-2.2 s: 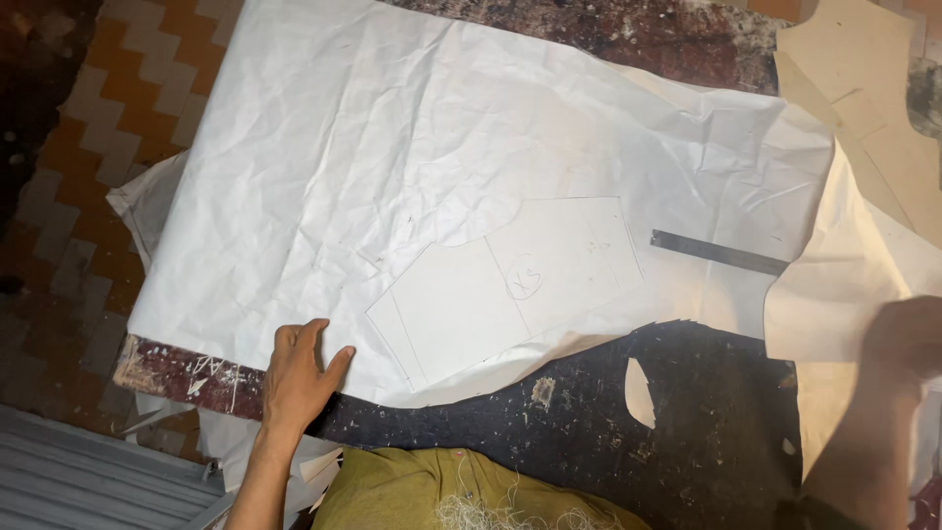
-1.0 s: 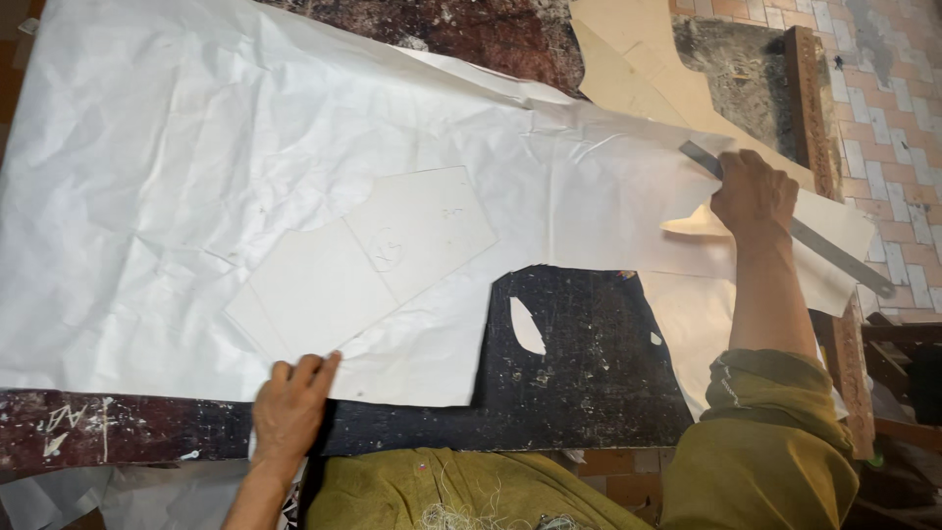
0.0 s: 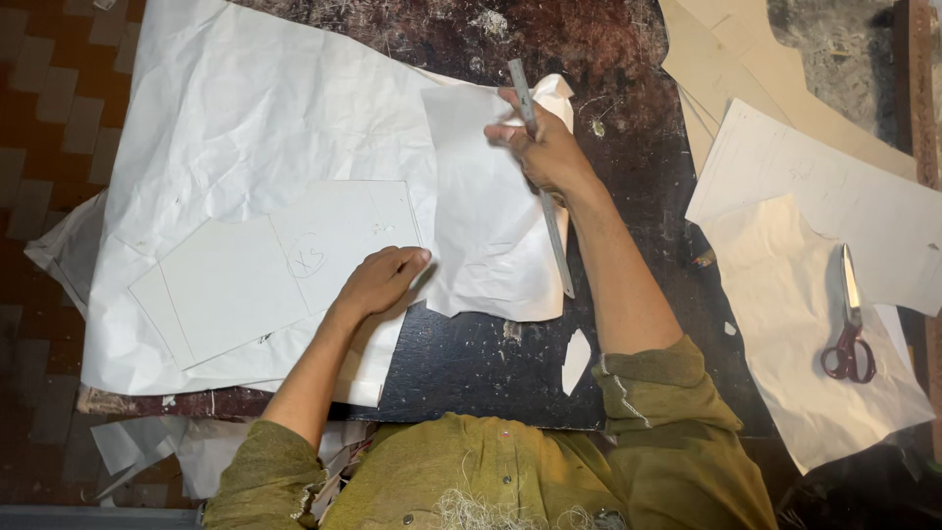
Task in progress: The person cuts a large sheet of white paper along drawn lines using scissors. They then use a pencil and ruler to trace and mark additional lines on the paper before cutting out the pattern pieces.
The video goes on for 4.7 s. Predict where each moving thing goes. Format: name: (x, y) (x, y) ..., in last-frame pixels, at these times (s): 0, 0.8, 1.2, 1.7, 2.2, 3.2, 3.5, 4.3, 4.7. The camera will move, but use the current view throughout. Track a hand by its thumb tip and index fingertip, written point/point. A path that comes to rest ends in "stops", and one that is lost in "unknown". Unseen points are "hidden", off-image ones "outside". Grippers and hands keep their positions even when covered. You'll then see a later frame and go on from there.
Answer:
large white paper sheet: (309, 199) (314, 200) (315, 210) (315, 196) (320, 192) (319, 204) (321, 197) (329, 208) (299, 178)
steel ruler: (542, 180) (608, 251) (634, 278) stops
cardboard pattern template with teal printed back: (280, 268) (280, 268) (280, 268) (280, 268) (280, 268) (280, 268) (280, 268) (269, 268) (222, 284)
yellow measuring tape: hidden hidden hidden (381, 325) (370, 336) (421, 336) (434, 336) hidden hidden
left hand: (435, 249)/(427, 257) (472, 240)/(437, 245) (483, 278)/(474, 287) (371, 160)/(362, 173) (386, 185)/(378, 191) (431, 211)/(423, 194) (535, 310)/(527, 281) (225, 325)/(136, 352) (150, 328)/(145, 325)
right hand: (509, 121)/(511, 92) (575, 161)/(581, 127) (571, 102)/(558, 88) (569, 107)/(560, 109) (575, 110)/(573, 112) (508, 246)/(521, 203) (521, 207)/(530, 168) (460, 302)/(457, 284) (413, 288)/(411, 266)

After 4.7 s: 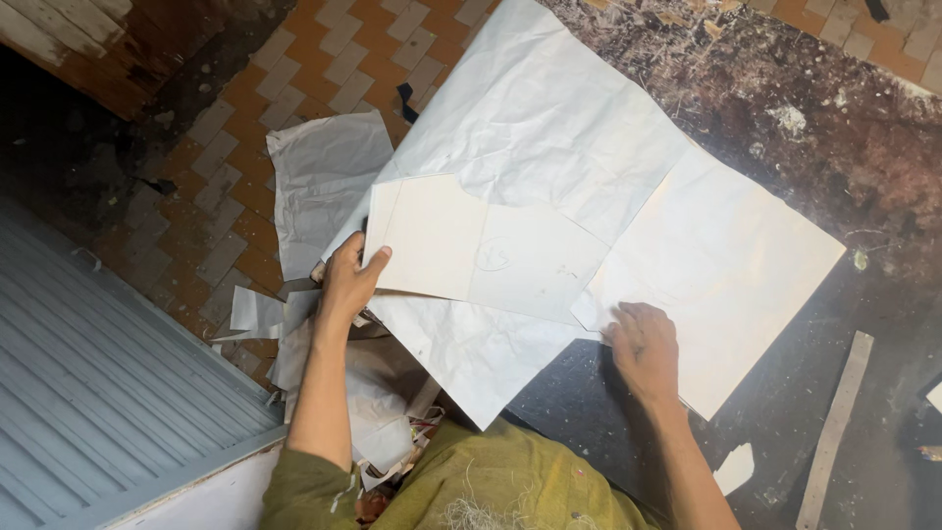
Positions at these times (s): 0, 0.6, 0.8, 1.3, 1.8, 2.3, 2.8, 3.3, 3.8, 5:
cardboard pattern template with teal printed back: (478, 247) (429, 253) (571, 270) (609, 294) (701, 282) (704, 276) (707, 277) (712, 280) (713, 281) (733, 287)
yellow measuring tape: hidden hidden (399, 315) (430, 318) (460, 321) (488, 324) (488, 321) (492, 318) (491, 318) (555, 307)
left hand: (397, 252)/(389, 247) (330, 250)/(352, 212) (458, 248)/(461, 226) (531, 249)/(512, 241) (610, 281)/(620, 247) (586, 294)/(607, 250) (576, 301)/(605, 247) (575, 302)/(607, 247) (576, 302)/(609, 248) (670, 323)/(684, 274)
right hand: (607, 328)/(612, 306) (570, 265)/(513, 258) (677, 306)/(632, 275) (580, 348)/(598, 295) (662, 346)/(681, 305) (679, 357)/(703, 330) (681, 358)/(701, 333) (679, 361)/(701, 334) (680, 360)/(699, 333) (677, 374)/(701, 337)

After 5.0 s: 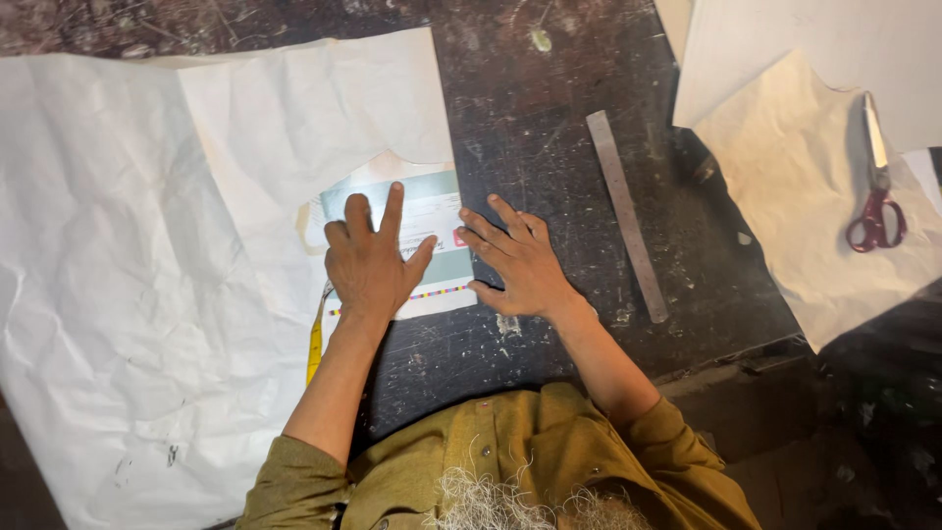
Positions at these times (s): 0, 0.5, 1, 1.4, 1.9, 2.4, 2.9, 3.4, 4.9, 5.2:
cardboard pattern template with teal printed back: (395, 236) (389, 241) (384, 243) (399, 240) (399, 235) (414, 232) (404, 232) (410, 235) (402, 229) (399, 231)
bundle of yellow pencils: (704, 172) (684, 158) (373, 199) (306, 215) (316, 222) (270, 266) (267, 287) (241, 217) (394, 129) (427, 138)
yellow measuring tape: (315, 346) (299, 399) (303, 424) (329, 411) (325, 415) (330, 411) (316, 423) (326, 412) (340, 408) (340, 413)
left hand: (431, 241)/(397, 189) (424, 235)/(401, 188) (425, 236)/(390, 196) (429, 230)/(409, 225) (428, 233)/(390, 204) (417, 229)/(401, 229) (401, 229)/(367, 194) (420, 227)/(387, 199) (442, 225)/(429, 168) (431, 224)/(437, 165)
right hand: (472, 283)/(462, 232) (688, 157)/(676, 143) (375, 169)/(369, 159) (339, 221)/(325, 194) (339, 190)/(340, 178) (278, 233)/(285, 224) (270, 265)/(282, 264) (254, 198)/(252, 181) (399, 113)/(421, 93) (433, 129)/(453, 109)

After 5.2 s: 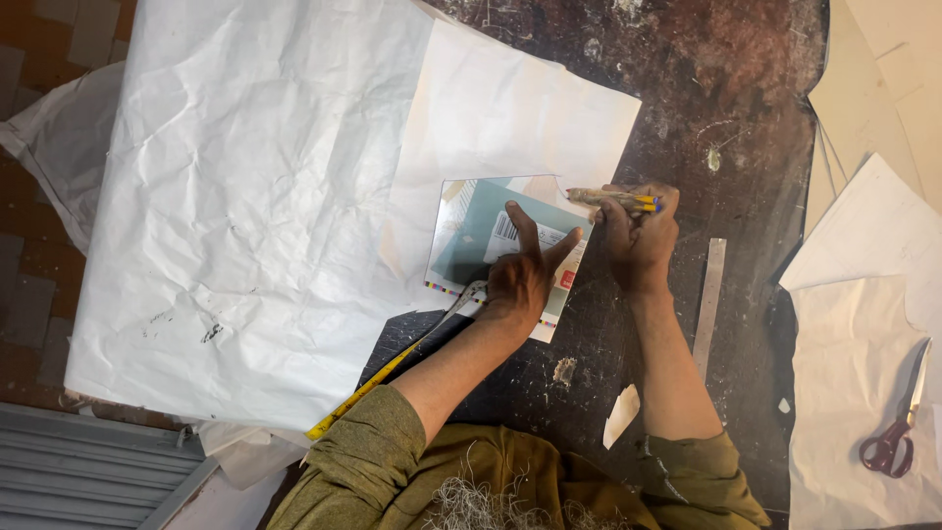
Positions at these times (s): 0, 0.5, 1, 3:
cardboard pattern template with teal printed back: (508, 250) (520, 252) (524, 245) (752, 234)
bundle of yellow pencils: (611, 199) (603, 308) (474, 297) (618, 306)
left hand: (540, 260)/(579, 217) (525, 235)/(509, 211) (510, 239)/(503, 208) (449, 209)/(426, 194)
right hand: (610, 192)/(636, 186) (589, 301)/(598, 298) (463, 301)/(470, 285) (596, 299)/(595, 280)

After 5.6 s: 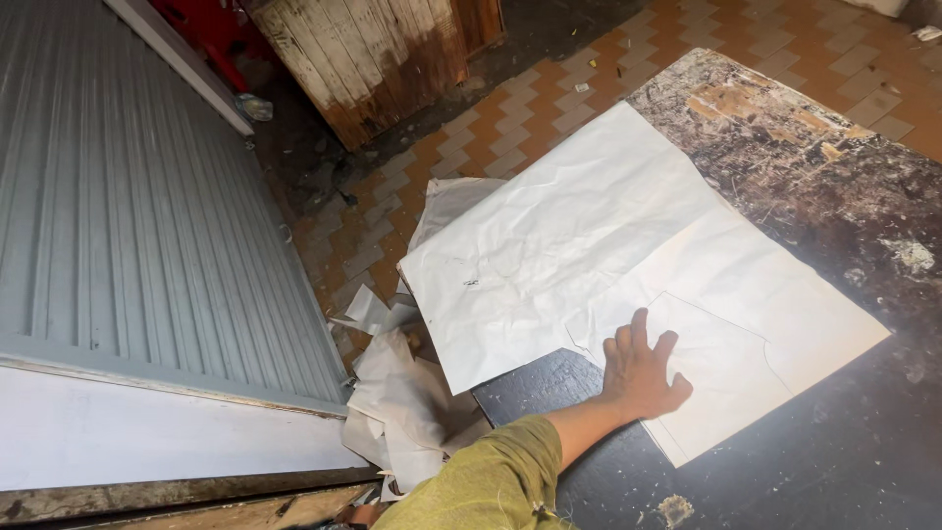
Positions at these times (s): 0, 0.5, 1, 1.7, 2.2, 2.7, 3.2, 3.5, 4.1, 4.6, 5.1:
bundle of yellow pencils: hidden hidden outside outside outside outside outside outside (778, 401) (723, 370) (761, 376)
yellow measuring tape: hidden outside outside outside outside outside outside outside (783, 500) (708, 364) (731, 374)
left hand: (680, 381)/(672, 335) (684, 388)/(674, 343) (677, 396)/(670, 351) (669, 399)/(669, 352) (665, 395)/(665, 351) (662, 392)/(660, 351) (661, 392)/(661, 351) (665, 394)/(665, 351) (666, 353)/(668, 327) (675, 363)/(687, 335) (670, 366)/(687, 339)

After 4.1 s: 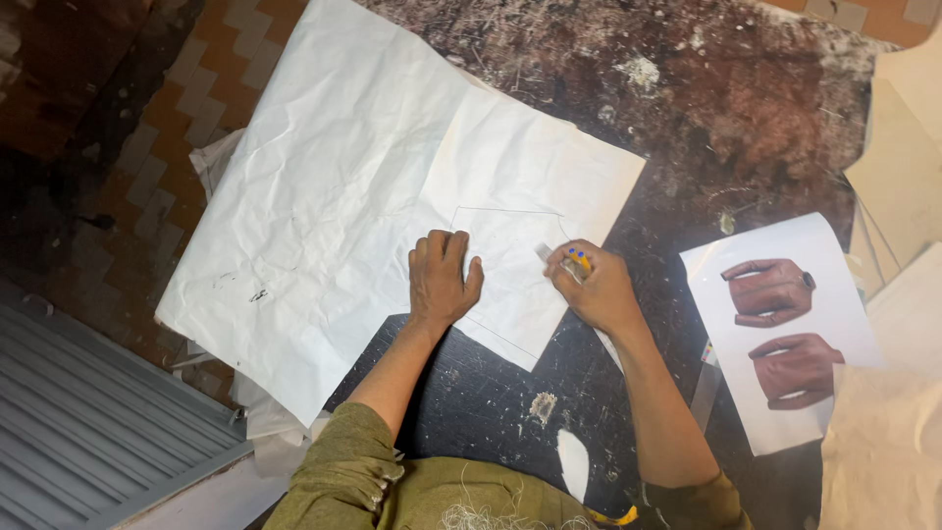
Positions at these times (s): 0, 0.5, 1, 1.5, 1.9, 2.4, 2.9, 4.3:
bundle of yellow pencils: (577, 262) (530, 251) (561, 240) (640, 285) (632, 288) stops
yellow measuring tape: (606, 346) (516, 252) (538, 251) (573, 269) stops
left hand: (477, 261)/(468, 235) (489, 265)/(488, 233) (487, 269)/(490, 237) (489, 271)/(491, 241) (490, 273)/(491, 243) (493, 271)/(492, 240) (491, 271)/(489, 239) (487, 270)/(485, 236)
right hand: (554, 269)/(552, 263) (521, 274)/(534, 244) (538, 249)/(553, 271) (618, 286)/(625, 298) (613, 293)/(629, 290) stops

